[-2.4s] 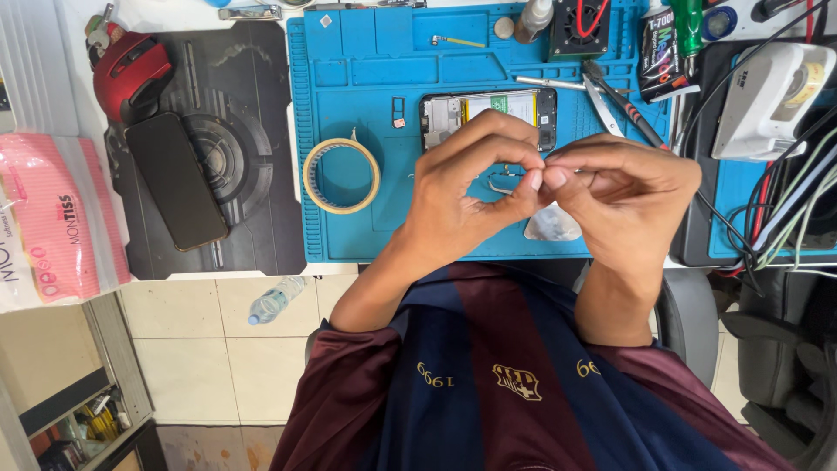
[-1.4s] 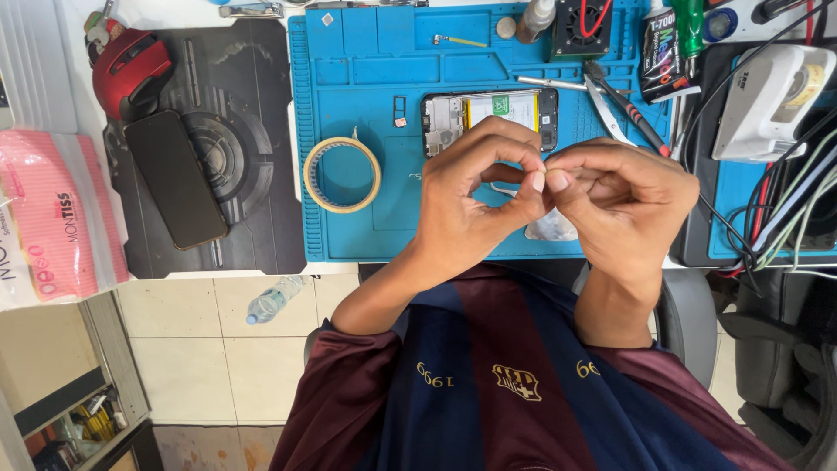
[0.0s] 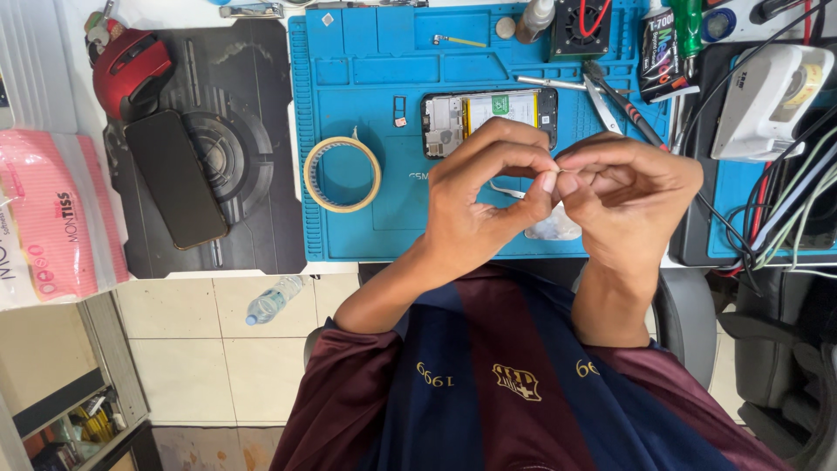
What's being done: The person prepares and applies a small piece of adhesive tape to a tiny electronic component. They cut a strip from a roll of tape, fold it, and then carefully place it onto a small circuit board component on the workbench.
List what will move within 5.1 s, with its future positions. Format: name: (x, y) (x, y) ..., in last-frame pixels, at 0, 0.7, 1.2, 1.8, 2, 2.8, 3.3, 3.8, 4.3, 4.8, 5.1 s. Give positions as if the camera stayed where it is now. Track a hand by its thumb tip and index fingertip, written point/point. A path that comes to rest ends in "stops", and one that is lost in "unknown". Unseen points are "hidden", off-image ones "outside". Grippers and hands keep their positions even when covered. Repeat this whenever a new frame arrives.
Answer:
left hand: (556, 173)/(550, 161) (554, 174)/(548, 159) (555, 181)/(551, 166) (556, 183)/(551, 168) (556, 183)/(552, 168) (548, 183)/(547, 164) (546, 181)/(547, 169) (539, 172)/(544, 163) stops
right hand: (562, 170)/(571, 158) (566, 164)/(569, 157) (562, 172)/(570, 162) (569, 172)/(574, 167) (565, 176)/(572, 163) (569, 182)/(578, 163) (564, 184)/(577, 174) (560, 177)/(568, 169) (556, 182)/(561, 166) stops

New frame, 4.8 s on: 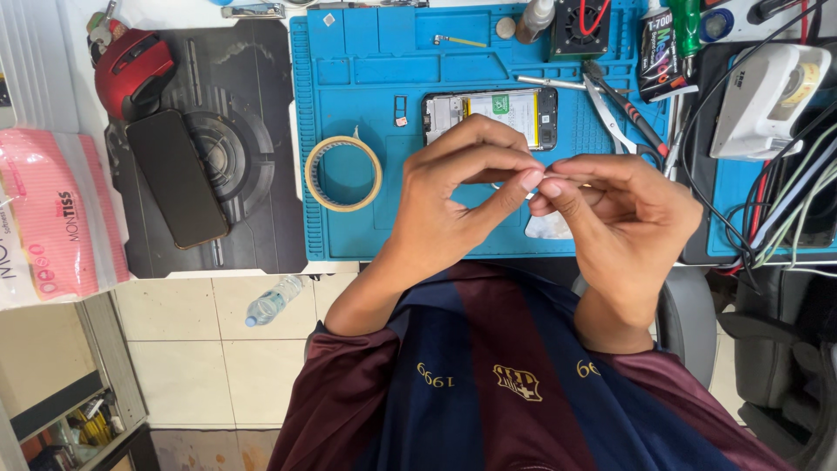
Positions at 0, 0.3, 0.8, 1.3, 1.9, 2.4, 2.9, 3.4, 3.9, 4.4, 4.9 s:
tiny component with orange flex cable: (545, 175) (547, 171) (546, 173) (543, 173) (541, 175) (546, 176) (537, 179) (533, 180) (545, 174) (542, 188) (538, 207)
left hand: (538, 176)/(538, 160) (538, 173)/(539, 161) (535, 171)/(537, 156) (538, 181)/(533, 163) (538, 179)/(532, 166) (538, 186)/(536, 165) (532, 181)/(524, 165) (532, 182)/(519, 167) (540, 179)/(536, 163) (531, 195)/(525, 177) (532, 219)/(524, 203)
right hand: (549, 181)/(562, 169) (549, 179)/(559, 163) (547, 180)/(551, 172) (547, 174)/(554, 164) (548, 177)/(556, 167) (554, 175)/(558, 170) (544, 177)/(552, 169) (541, 177)/(551, 172) (548, 170)/(564, 160) (552, 187)/(548, 176) (548, 210)/(542, 200)

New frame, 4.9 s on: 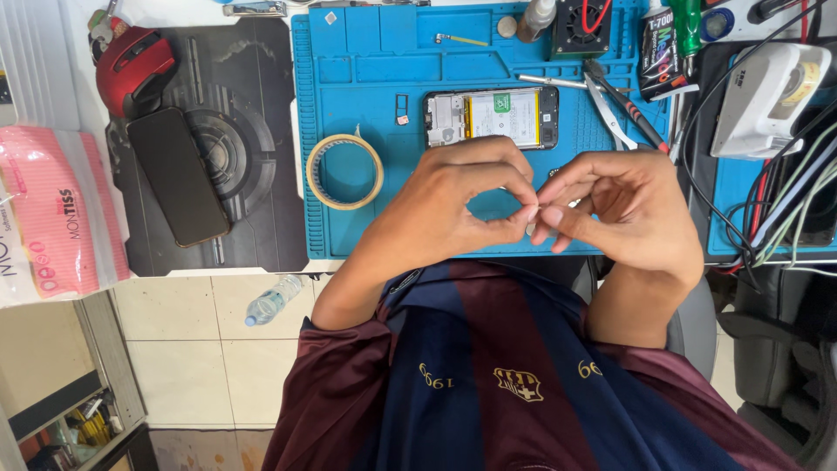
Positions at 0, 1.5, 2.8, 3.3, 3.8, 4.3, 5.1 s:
tiny component with orange flex cable: (539, 207) hidden (568, 138) (549, 114) (568, 139) (587, 165) (604, 197)
small white piece of tape backing: hidden (541, 200) (584, 172) (577, 160) (603, 147) hidden hidden
left hand: (533, 219)/(525, 202) (524, 210)/(533, 197) (563, 146)/(559, 138) (542, 133)/(539, 130) (560, 142)/(576, 133) (559, 168)/(599, 137) (565, 200)/(600, 170)
right hand: (549, 210)/(542, 199) (557, 201)/(549, 207) (587, 173)/(583, 167) (585, 165)/(573, 152) (596, 138)/(589, 149) (650, 153)/(638, 163) (622, 172)/(613, 187)

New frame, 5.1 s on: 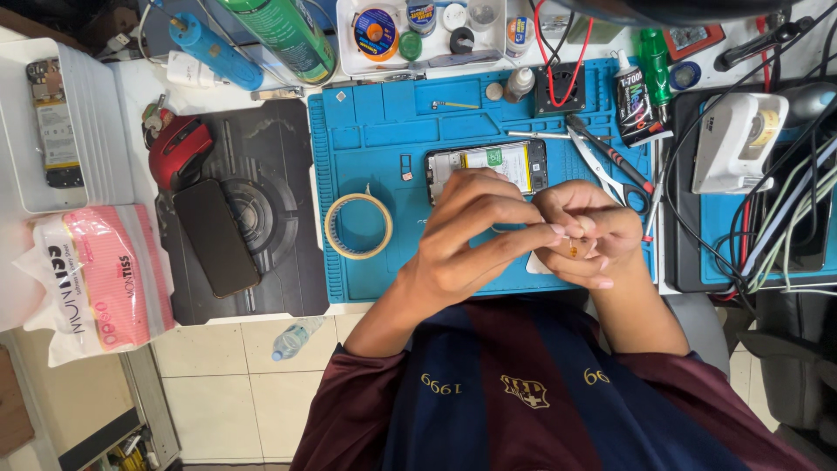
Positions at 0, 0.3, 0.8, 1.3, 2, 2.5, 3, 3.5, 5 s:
tiny component with orange flex cable: (572, 245) (586, 252) (576, 260) (565, 261) (553, 239) (557, 244) (536, 207) (547, 216) (574, 283)
left hand: (536, 249)/(556, 227) (550, 254)/(582, 234) (555, 264)/(582, 235) (543, 260)/(558, 245) (547, 241)/(554, 212) (544, 246)/(543, 229) (531, 212)/(525, 201) (538, 221)/(534, 207) (546, 280)/(557, 274)
right hand: (589, 220)/(586, 233) (595, 234)/(581, 250) (579, 234)/(560, 261) (581, 241)/(558, 258) (576, 227)/(553, 241) (557, 230)/(539, 248) (543, 232)/(556, 194) (544, 225)/(557, 211) (581, 285)/(577, 267)

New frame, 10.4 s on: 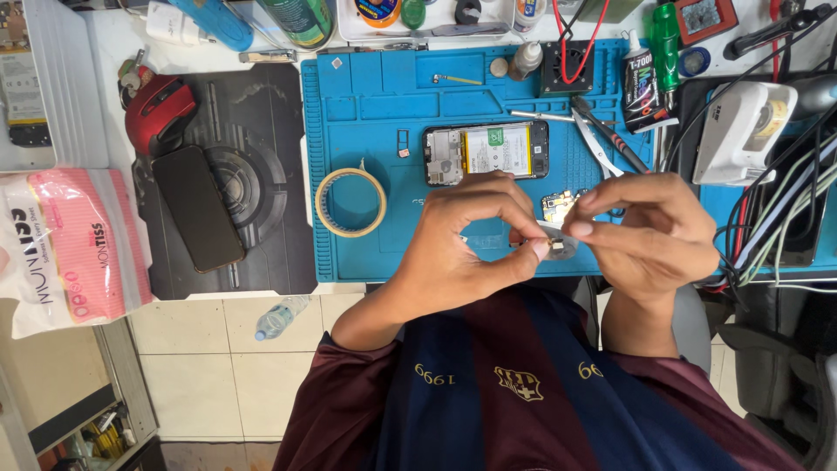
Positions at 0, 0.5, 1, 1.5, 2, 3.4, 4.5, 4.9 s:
tiny component with orange flex cable: (556, 246) (555, 240) (555, 239) (557, 237) (563, 242) (563, 255) (562, 275) (562, 273)
left hand: (545, 246)/(537, 241) (544, 243)/(535, 235) (544, 242)/(540, 235) (549, 241)/(539, 233) (550, 246)/(543, 234) (545, 262)/(555, 243) (533, 267)/(552, 264) (537, 270)/(551, 263)
right hand: (564, 224)/(584, 222) (556, 227)/(572, 220) (561, 221)/(572, 220) (559, 228)/(568, 223) (565, 234)/(569, 226) (556, 239)/(574, 231) (551, 260)/(572, 252) (547, 259)/(570, 248)

